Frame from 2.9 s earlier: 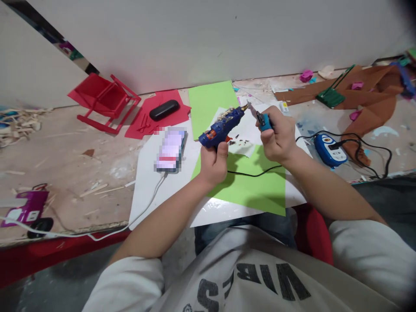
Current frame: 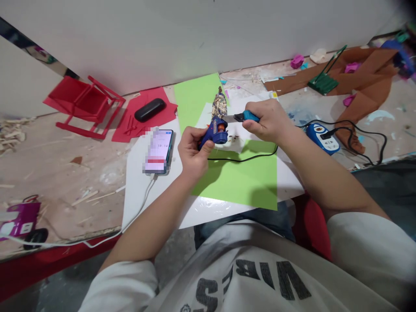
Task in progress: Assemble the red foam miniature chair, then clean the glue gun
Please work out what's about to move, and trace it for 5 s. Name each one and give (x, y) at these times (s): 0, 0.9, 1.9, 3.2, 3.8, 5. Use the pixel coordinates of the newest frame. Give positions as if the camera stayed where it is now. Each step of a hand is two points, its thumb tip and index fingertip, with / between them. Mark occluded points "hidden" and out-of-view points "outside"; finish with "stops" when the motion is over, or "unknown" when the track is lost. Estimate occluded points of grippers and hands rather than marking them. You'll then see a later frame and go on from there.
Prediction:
blue hot glue gun: (218, 120) (206, 120) (205, 121) (201, 111) (217, 125) (234, 142)
teal utility knife: (244, 116) (249, 98) (247, 125) (256, 101) (247, 120) (253, 104)
left hand: (214, 137)/(200, 136) (193, 119)/(197, 132) (199, 118)/(200, 131) (207, 117)/(195, 126) (227, 136)/(216, 142) (238, 151)/(226, 159)
right hand: (235, 122)/(250, 122) (249, 100)/(258, 109) (243, 134)/(254, 128) (252, 90)/(265, 115) (249, 121)/(248, 121) (248, 109)/(251, 109)

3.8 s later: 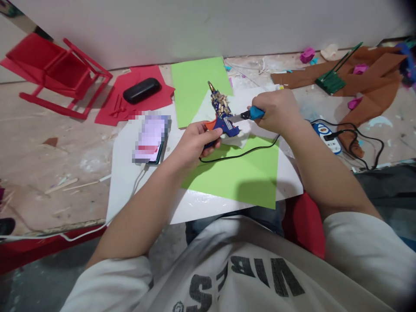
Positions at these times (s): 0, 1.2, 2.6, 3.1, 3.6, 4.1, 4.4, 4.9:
blue hot glue gun: (222, 115) (239, 136) (209, 109) (209, 109) (208, 108) stops
teal utility knife: (251, 114) (259, 97) (254, 112) (255, 100) (260, 87) (244, 109) (253, 110) (268, 105)
left hand: (232, 128)/(218, 134) (243, 146)/(227, 153) (210, 122)/(209, 125) (210, 121)/(209, 124) (209, 118)/(207, 123) stops
right hand: (254, 115)/(251, 115) (254, 101)/(256, 102) (249, 111)/(251, 115) (253, 103)/(254, 102) (261, 93)/(259, 87) (246, 115)/(240, 105) (253, 117)/(250, 111) (266, 107)/(273, 108)

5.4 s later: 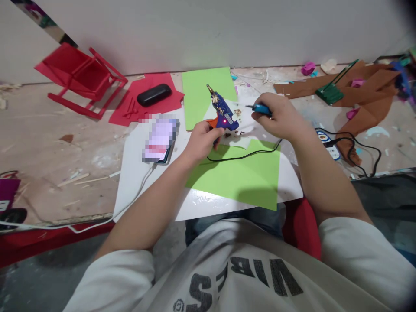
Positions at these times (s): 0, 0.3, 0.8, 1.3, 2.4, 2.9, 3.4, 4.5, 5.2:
blue hot glue gun: (222, 114) (224, 115) (227, 121) (231, 127) (234, 130) (233, 130) (233, 131) (234, 133) (217, 113)
teal utility knife: (260, 108) (249, 119) (248, 121) (249, 118) (257, 111) (252, 119) (255, 115) (253, 116) (257, 124)
left hand: (225, 131)/(219, 136) (231, 131)/(224, 133) (234, 136)/(229, 140) (230, 144)/(222, 149) (236, 148)/(227, 148) (231, 146)/(231, 148) (230, 147)/(228, 150) (230, 149)/(228, 153) (220, 122)/(213, 131)
right hand: (255, 117)/(252, 113) (255, 123)/(253, 119) (255, 122)/(253, 117) (256, 120)/(254, 115) (259, 111)/(259, 110) (257, 123)/(255, 121) (253, 118)/(254, 119) (249, 119)/(253, 121) (250, 128)/(258, 129)

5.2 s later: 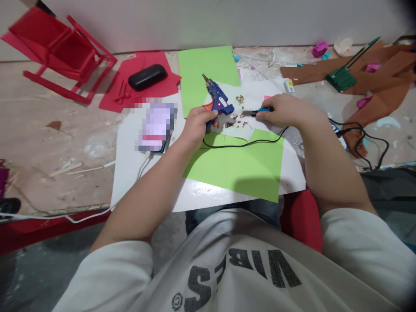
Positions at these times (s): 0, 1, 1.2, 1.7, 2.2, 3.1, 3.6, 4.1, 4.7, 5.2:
blue hot glue gun: (218, 99) (225, 101) (234, 106) (239, 113) (244, 119) (231, 115) (228, 115) (226, 110) (230, 112) (235, 116)
teal utility knife: (260, 112) (267, 89) (261, 97) (261, 100) (276, 86) (262, 94) (252, 108) (252, 101) (271, 88) (265, 99)
left hand: (220, 109)/(213, 120) (226, 117)/(220, 123) (235, 126)/(226, 129) (241, 134)/(237, 133) (242, 140)/(238, 141) (224, 135)/(224, 138) (221, 135)/(218, 134) (219, 131)/(216, 128) (222, 132)/(222, 136) (226, 137)/(229, 138)
right hand: (253, 117)/(260, 118) (260, 87)/(262, 95) (249, 98)/(254, 101) (245, 104)/(258, 105) (260, 83)/(267, 96) (247, 94)/(264, 100) (236, 108)/(257, 114) (238, 99)/(258, 105) (254, 83)/(269, 98) (246, 97)/(267, 109)

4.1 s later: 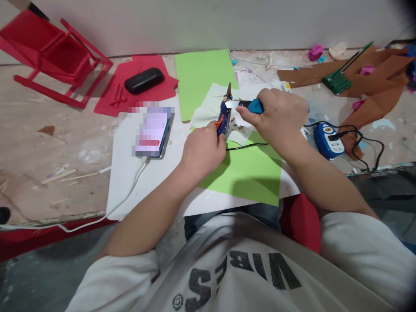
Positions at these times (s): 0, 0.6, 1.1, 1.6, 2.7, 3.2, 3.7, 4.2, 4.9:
blue hot glue gun: (225, 114) (228, 115) (234, 120) (234, 123) (227, 112) (216, 97) (222, 104) (221, 103) (233, 118)
teal utility knife: (251, 105) (269, 91) (264, 102) (260, 103) (269, 95) (260, 115) (270, 114) (276, 84) (251, 120)
left hand: (218, 135)/(215, 131) (221, 136)/(221, 140) (225, 141)/(228, 141) (225, 143)/(223, 148) (221, 133)/(218, 141) (214, 108)/(205, 117) (218, 118)/(212, 120) (217, 115)/(210, 120) (226, 133)/(226, 138)
right hand: (237, 103)/(256, 108) (253, 87)/(268, 102) (244, 101)/(266, 112) (242, 104)/(262, 110) (258, 96)/(263, 92) (253, 113)/(262, 118) (262, 113)/(273, 119) (262, 87)/(271, 97) (243, 126)/(246, 127)

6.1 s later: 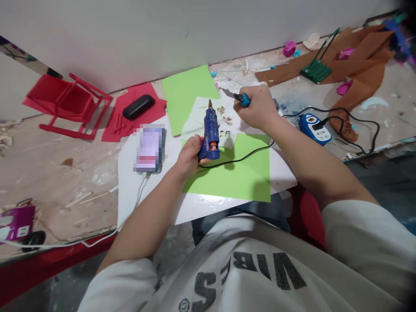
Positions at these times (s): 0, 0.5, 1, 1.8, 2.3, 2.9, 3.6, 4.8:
blue hot glue gun: (211, 133) (211, 126) (214, 130) (213, 124) (206, 126) (213, 133) (202, 123) (207, 125)
teal utility knife: (241, 98) (238, 114) (236, 116) (239, 109) (229, 123) (235, 109) (226, 124) (230, 121)
left hand: (202, 124)/(209, 149) (201, 129)/(205, 148) (209, 137)/(208, 153) (214, 136)/(208, 144) (207, 142)/(205, 148) (210, 150)/(208, 154) (202, 141)/(203, 144) (202, 148)/(202, 145)
right hand: (236, 103)/(236, 107) (232, 119)/(233, 120) (233, 120)/(233, 118) (237, 114)/(239, 113) (236, 122)/(233, 120) (240, 114)/(240, 109) (235, 127)/(232, 123) (230, 128)/(233, 128)

